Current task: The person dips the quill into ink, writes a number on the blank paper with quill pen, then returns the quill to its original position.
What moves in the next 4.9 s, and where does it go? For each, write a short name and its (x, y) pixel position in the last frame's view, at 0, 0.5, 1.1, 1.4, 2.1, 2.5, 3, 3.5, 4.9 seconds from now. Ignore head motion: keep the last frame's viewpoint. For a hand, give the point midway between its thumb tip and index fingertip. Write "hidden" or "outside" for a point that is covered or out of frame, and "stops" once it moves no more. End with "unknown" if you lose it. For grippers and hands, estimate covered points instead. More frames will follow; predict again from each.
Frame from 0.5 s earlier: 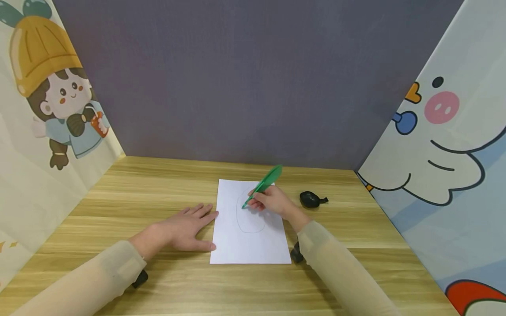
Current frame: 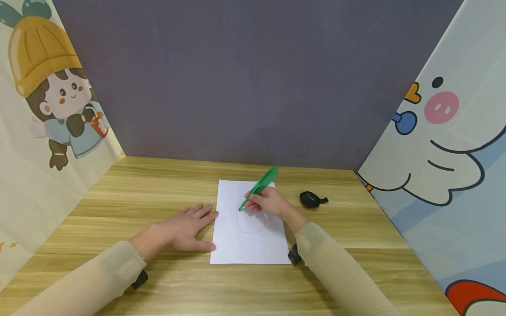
green feather quill pen: (260, 187) (258, 189) (271, 186) (281, 187) (312, 184) (329, 181) (340, 183) (347, 183) (336, 211)
right hand: (250, 198) (248, 200) (261, 196) (270, 197) (300, 192) (315, 188) (326, 187) (334, 187) (338, 196)

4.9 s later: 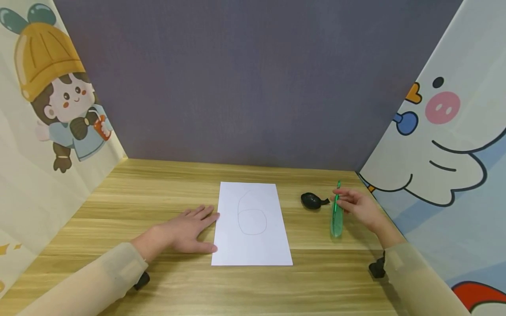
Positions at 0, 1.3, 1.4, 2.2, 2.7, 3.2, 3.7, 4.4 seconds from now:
green feather quill pen: (337, 212) (335, 222) stops
right hand: (339, 196) (335, 213) (335, 213) (334, 216) (335, 215) (336, 210) (336, 209) unknown

